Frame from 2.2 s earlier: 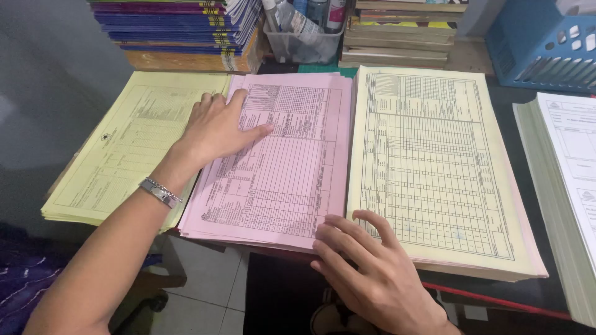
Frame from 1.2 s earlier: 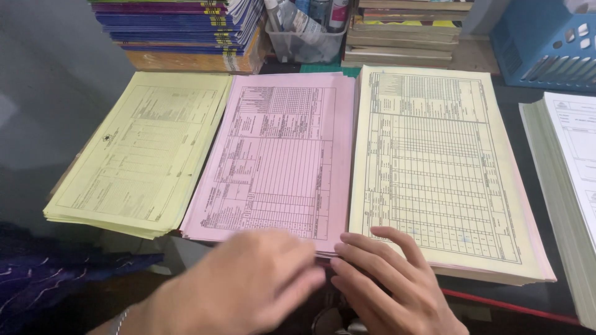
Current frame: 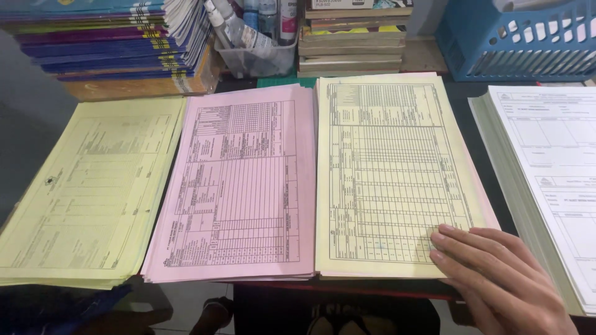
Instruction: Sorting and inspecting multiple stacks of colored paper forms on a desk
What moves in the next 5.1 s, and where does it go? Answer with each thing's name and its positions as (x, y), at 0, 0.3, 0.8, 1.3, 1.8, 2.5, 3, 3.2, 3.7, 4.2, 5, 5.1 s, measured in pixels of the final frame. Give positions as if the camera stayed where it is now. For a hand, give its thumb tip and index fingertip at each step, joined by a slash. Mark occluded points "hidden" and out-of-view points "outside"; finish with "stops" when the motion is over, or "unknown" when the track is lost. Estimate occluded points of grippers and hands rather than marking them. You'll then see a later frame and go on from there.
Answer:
yellow form with grid table: (394, 169) (392, 175) (378, 172) (366, 183) (299, 197) (99, 198) (74, 200) (77, 194) (79, 189) (37, 200) stops
pink form with sections and boxes: hidden hidden (382, 164) (382, 164) (382, 164) (382, 164) (382, 164) (382, 164) (382, 164) (382, 164) (373, 175) (371, 175)
right hand: (447, 280)/(429, 254) (453, 266)/(440, 257) (430, 264)/(424, 258) (419, 280)/(426, 249) (411, 273)/(424, 253) (407, 272)/(413, 252) (407, 271)/(412, 251) (407, 273)/(412, 252) (408, 276)/(412, 254) (429, 275)/(422, 266) (431, 280)/(426, 274) (428, 281)/(428, 272)

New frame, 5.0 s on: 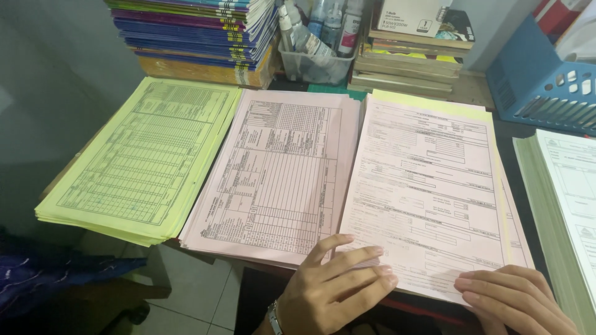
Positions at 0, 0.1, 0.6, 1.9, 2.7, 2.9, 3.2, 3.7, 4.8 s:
pink form with sections and boxes: (424, 191) (422, 190) (406, 197) (284, 174) stops
yellow faintly printed form with logo: (433, 103) (433, 103) (433, 103) (431, 183) (430, 185) (431, 188) (426, 190) (407, 198) (238, 158)
left hand: (389, 283)/(392, 284) (386, 282)/(388, 282) (353, 262)/(349, 258) (247, 262)/(246, 237) (419, 278)/(429, 276) (421, 273)/(427, 279) (406, 273)/(414, 275) (370, 254)/(375, 253) (180, 209)/(178, 204)
right hand: (465, 301)/(461, 294) (461, 302)/(463, 292) (462, 327)/(463, 268) (459, 289)/(451, 281) (472, 291)/(463, 286) (458, 292)/(461, 283) (468, 291)/(470, 284) (468, 318)/(483, 271) (458, 278)/(459, 269)

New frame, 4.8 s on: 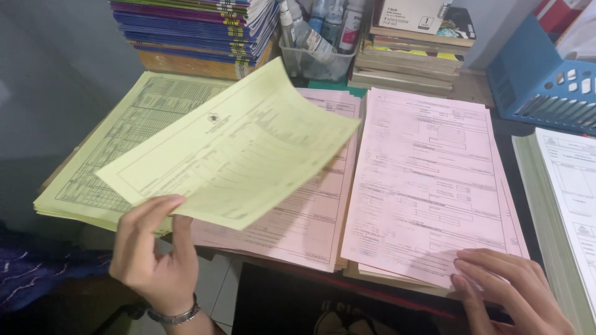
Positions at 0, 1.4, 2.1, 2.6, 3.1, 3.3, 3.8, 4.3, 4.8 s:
pink form with sections and boxes: (298, 200) (298, 200) (283, 170) (279, 169) (279, 169) (279, 169) hidden hidden hidden
yellow faintly printed form with logo: (237, 154) (151, 150) (144, 149) stops
pink form with sections and boxes: (428, 179) (428, 179) (421, 177) (420, 186) (365, 186) (317, 177) (269, 176) (278, 171) (278, 172)
yellow two-part voucher form: hidden hidden hidden (451, 181) (451, 181) (451, 181) (451, 181) (422, 179) (425, 181)
left hand: (178, 205)/(176, 200) (98, 217)/(108, 202) (286, 267)/(290, 234) (373, 274)/(379, 266) (295, 236)/(288, 228) (243, 223)/(233, 216) (184, 220)/(187, 219) (226, 258)/(228, 241) (239, 259)/(237, 243)
right hand: (455, 274)/(456, 265) (456, 270)/(458, 265) (441, 284)/(438, 273) (454, 294)/(451, 289) (451, 286)/(456, 271) (449, 284)/(454, 272) (449, 284)/(452, 275) (432, 287)/(439, 271) (462, 280)/(453, 279)

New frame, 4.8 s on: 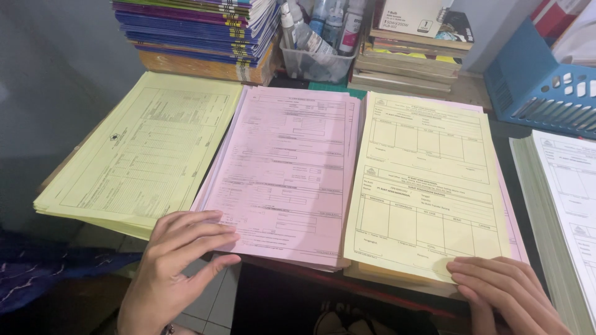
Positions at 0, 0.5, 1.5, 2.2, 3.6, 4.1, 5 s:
pink form with sections and boxes: (279, 172) (272, 160) stops
yellow two-part voucher form: (426, 181) (418, 182) (382, 190) (170, 142) (150, 149) stops
pink form with sections and boxes: (505, 205) (505, 205) (505, 205) (505, 205) (505, 205) (505, 205) (419, 181)
left hand: (239, 258)/(239, 243) (374, 264)/(379, 265) (336, 250)/(336, 242) (138, 201)/(133, 203) (90, 221)/(96, 206) (239, 232)/(247, 211) (359, 288)/(360, 268)
right hand: (461, 279)/(452, 277) (453, 289)/(455, 286) (444, 285)/(445, 273) (442, 276)/(445, 270) (442, 276)/(444, 273) (439, 278)/(439, 271) (437, 274)/(434, 272)

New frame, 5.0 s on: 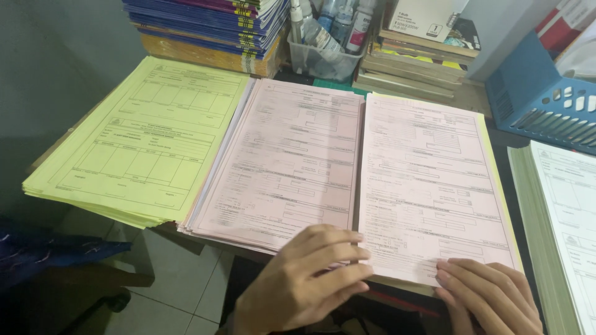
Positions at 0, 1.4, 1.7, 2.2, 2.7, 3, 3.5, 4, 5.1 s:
pink form with sections and boxes: (431, 184) (388, 183) (367, 176) (324, 162) (333, 163) (328, 161) stops
yellow densely lined form with logo: (498, 177) (498, 177) (498, 177) (498, 177) (502, 180) (504, 183) (498, 186) (488, 185) (446, 184)
left hand: (368, 288)/(370, 268) (316, 230)/(319, 224) (280, 217)/(286, 215) (236, 200)/(251, 205) (280, 245)/(276, 222) (296, 232)/(291, 218) (416, 266)/(425, 262) (397, 250)/(404, 250) (391, 264)/(401, 248)
right hand: (442, 278)/(439, 275) (459, 276)/(464, 273) (470, 271)/(473, 273) (477, 271)/(478, 273) (466, 275)/(473, 263) (472, 277)/(470, 268) (478, 285)/(477, 283) (479, 283)/(477, 279) (486, 286)/(475, 276)

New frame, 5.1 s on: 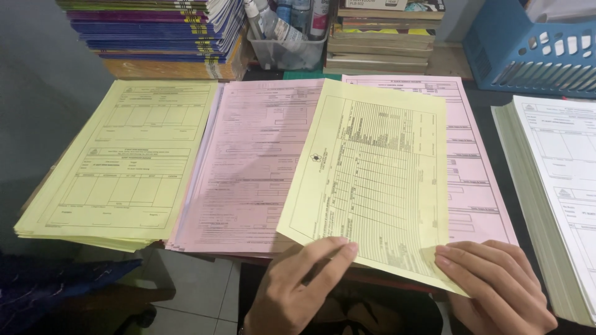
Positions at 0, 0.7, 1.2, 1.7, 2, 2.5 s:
yellow densely lined form with logo: (372, 177) (176, 167) (138, 171) (132, 167) (124, 167) (127, 163)
left hand: (347, 264)/(352, 246) (113, 234)/(99, 235) (78, 235)/(83, 232) (76, 240)/(84, 228) (68, 238)/(77, 228) (71, 242)/(84, 226)
right hand: (451, 270)/(439, 261) (431, 257)/(436, 258) (435, 256)/(438, 258) stops

